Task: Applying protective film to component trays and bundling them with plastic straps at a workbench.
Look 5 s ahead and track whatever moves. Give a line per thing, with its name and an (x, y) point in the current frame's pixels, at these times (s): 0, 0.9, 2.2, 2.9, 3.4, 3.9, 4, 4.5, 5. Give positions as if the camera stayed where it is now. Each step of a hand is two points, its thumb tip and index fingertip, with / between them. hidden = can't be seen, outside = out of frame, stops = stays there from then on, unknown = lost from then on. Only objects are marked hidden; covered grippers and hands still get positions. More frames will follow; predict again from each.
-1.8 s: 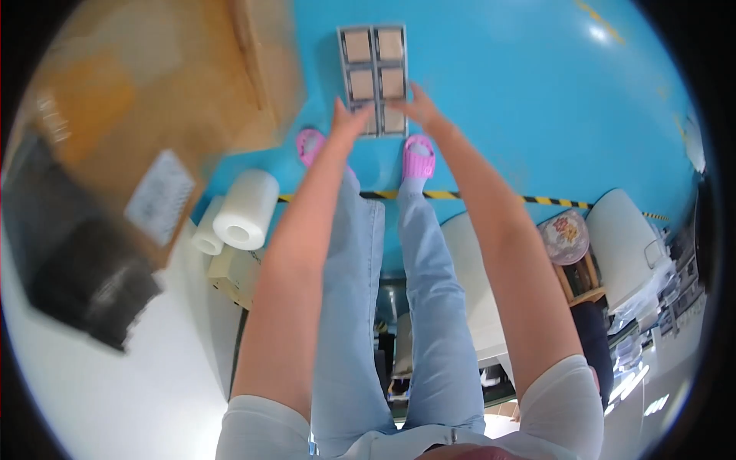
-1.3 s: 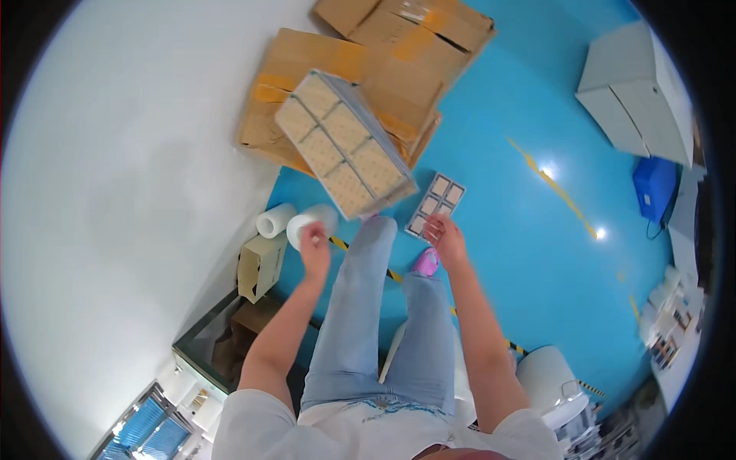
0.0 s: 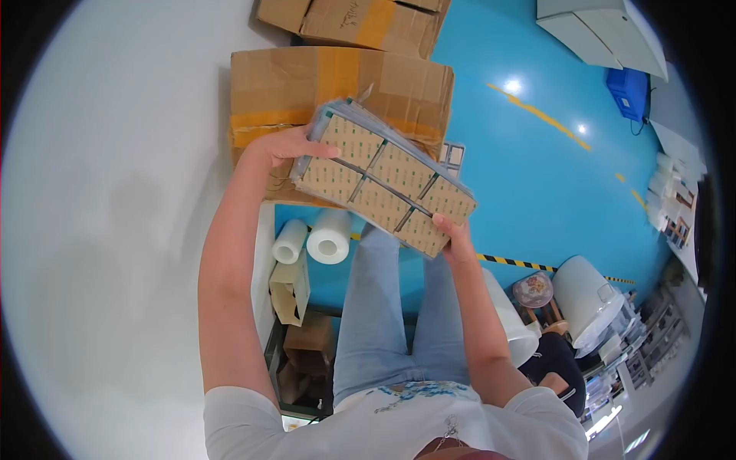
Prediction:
stack of clear trays with tan sheets: (384, 179) (397, 243) (441, 406) (431, 400) (430, 404) (431, 408) stops
tan adhesive film sheet: (423, 233) (443, 211) (420, 403) (405, 405) (404, 412) (405, 414) (408, 415) stops
left hand: (337, 153)/(337, 134) (378, 308)/(368, 283) (460, 422)/(462, 409) (476, 408)/(468, 399) (472, 409)/(465, 399) (473, 413)/(461, 404) (474, 417)/(459, 410) (474, 422)/(456, 414) (461, 411)/(442, 402)
right hand: (433, 218)/(438, 198) (431, 221)/(405, 198) (419, 427)/(418, 414) (440, 415)/(441, 412) (450, 412)/(451, 412) (449, 416)/(445, 408) (452, 420)/(446, 409) (456, 425)/(450, 411) (422, 436)/(418, 418)

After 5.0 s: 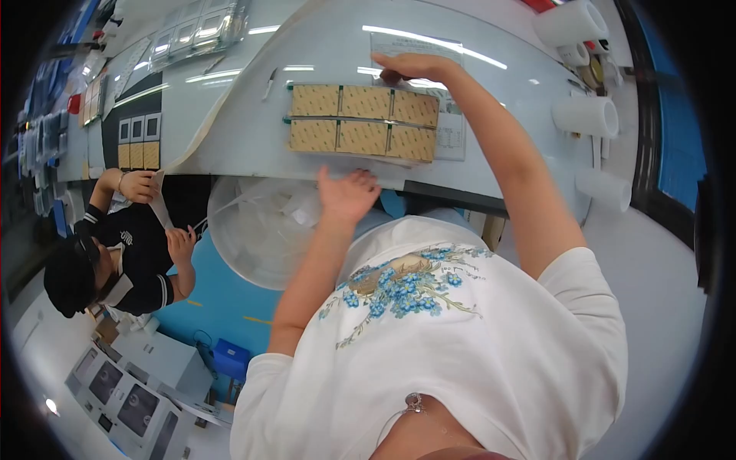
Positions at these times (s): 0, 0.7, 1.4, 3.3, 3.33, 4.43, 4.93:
tan adhesive film sheet: (411, 143) (399, 151) (398, 151) (400, 151) (400, 150) (389, 147) (389, 147)
left hand: (319, 163)/(360, 168) (272, 152)/(278, 146) (277, 93)/(289, 102) (363, 133)/(357, 107) (362, 133)/(356, 108) (430, 164)/(417, 138) (425, 159)/(418, 138)
right hand: (367, 56)/(377, 80) (453, 109)/(436, 119) (454, 116)/(416, 126) (411, 139)/(427, 107) (411, 140)/(427, 107) (397, 122)/(390, 116) (389, 113)/(382, 112)

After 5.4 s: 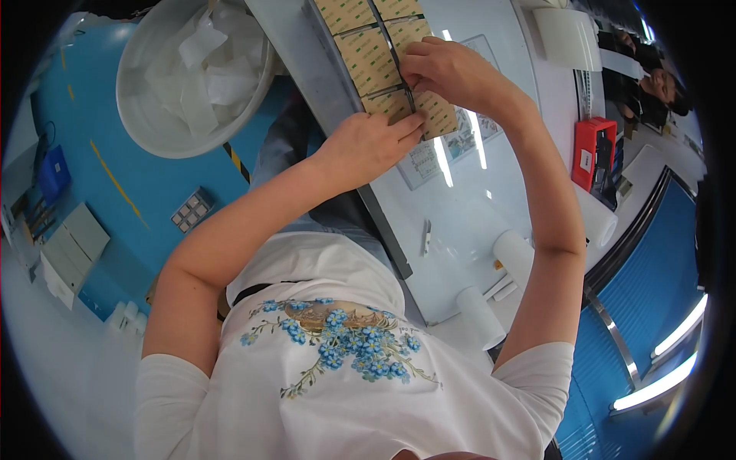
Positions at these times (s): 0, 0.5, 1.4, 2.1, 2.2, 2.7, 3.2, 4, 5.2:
right hand: (419, 79)/(420, 76) (420, 84)/(423, 81) (420, 86)/(422, 80) (428, 102)/(423, 91) (428, 100)/(422, 87) (420, 84)/(421, 78) (429, 97)/(426, 91) (404, 88)/(407, 87) (427, 95)/(426, 88)

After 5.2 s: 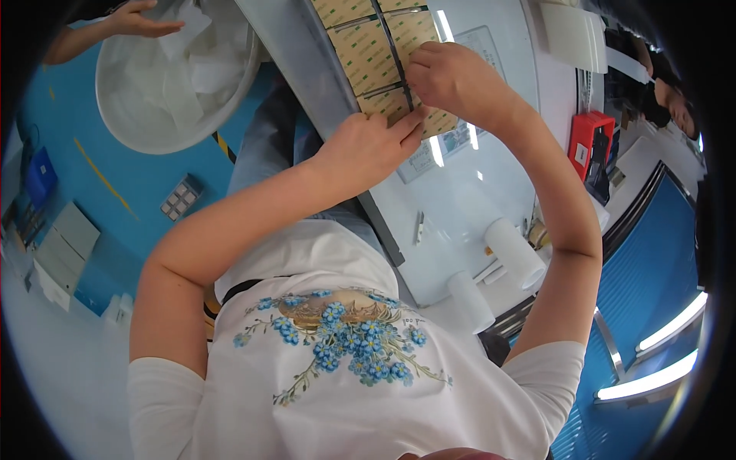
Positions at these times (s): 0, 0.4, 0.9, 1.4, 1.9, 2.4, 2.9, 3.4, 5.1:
tan adhesive film sheet: (385, 106) (385, 106) (385, 106) (385, 106) (385, 106) (385, 106) (385, 106) (396, 128) (393, 109)
left hand: (388, 144)/(412, 126) (386, 144)/(412, 125) (390, 145)/(415, 125) (391, 145)/(412, 126) (394, 148)/(412, 129) (356, 168)/(378, 135) (354, 172)/(382, 140) (356, 165)/(384, 129) (361, 169)/(376, 145)
right hand: (426, 91)/(426, 84) (427, 84)/(423, 78) (426, 89)/(427, 82) (434, 98)/(422, 82) (429, 92)/(425, 79) (381, 100)/(379, 92) (381, 102)/(377, 96) (379, 95)/(377, 89) (404, 122)/(400, 113)

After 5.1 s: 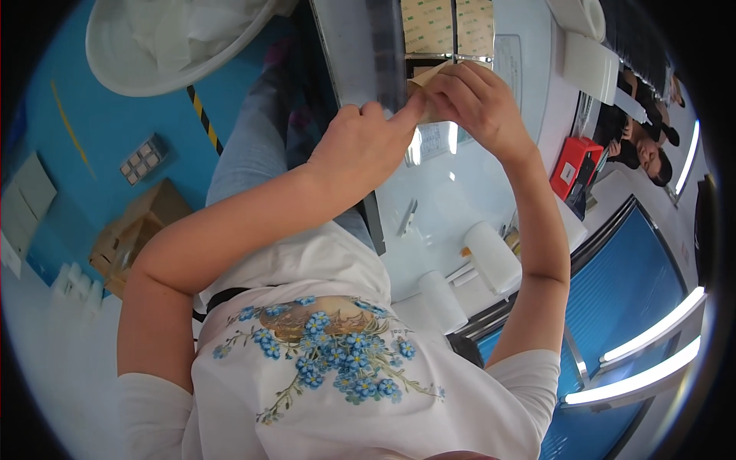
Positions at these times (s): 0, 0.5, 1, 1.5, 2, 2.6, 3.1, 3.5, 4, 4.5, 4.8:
left hand: (374, 140)/(396, 118) (367, 142)/(401, 112) (360, 147)/(401, 116) (360, 147)/(399, 116) (368, 96)/(409, 66) (363, 85)/(403, 64) (377, 126)/(398, 118) (374, 132)/(408, 114) (370, 132)/(404, 116) (369, 132)/(403, 113) (375, 128)/(403, 110)
right hand: (438, 99)/(440, 87) (431, 110)/(436, 97) (425, 115)/(431, 99) (429, 121)/(437, 108) (427, 121)/(433, 102) (425, 119)/(431, 101) (425, 116)/(431, 97) (424, 110)/(433, 89) (422, 122)/(433, 108) (421, 109)/(431, 90) (430, 73)/(448, 56)

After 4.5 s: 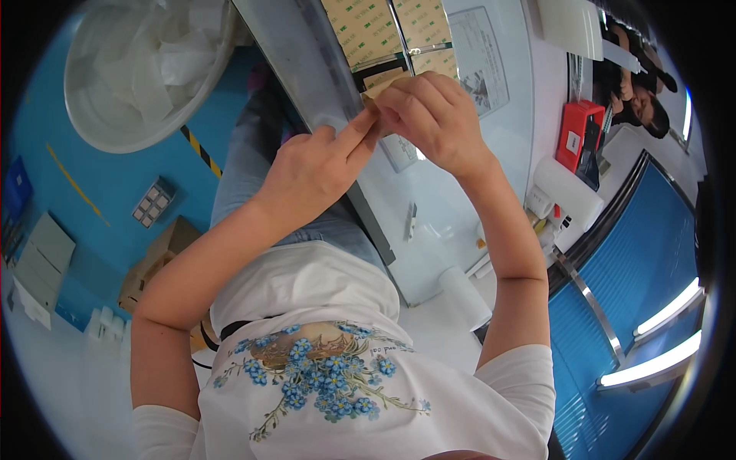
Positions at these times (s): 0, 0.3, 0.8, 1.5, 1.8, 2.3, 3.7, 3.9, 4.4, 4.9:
left hand: (342, 150)/(371, 123) (347, 145)/(371, 120) (352, 130)/(377, 96) (376, 126)/(406, 92) (376, 123)/(409, 92) (381, 122)/(411, 95) (382, 121)/(407, 97) stops
right hand: (387, 114)/(388, 94) (388, 73)/(399, 51) (435, 57)/(434, 45) (425, 59)/(424, 47) (429, 62)/(428, 51) (433, 68)/(429, 54) (434, 59)/(431, 49) (444, 69)/(434, 55) (426, 59)/(431, 55) (420, 54)/(431, 54)

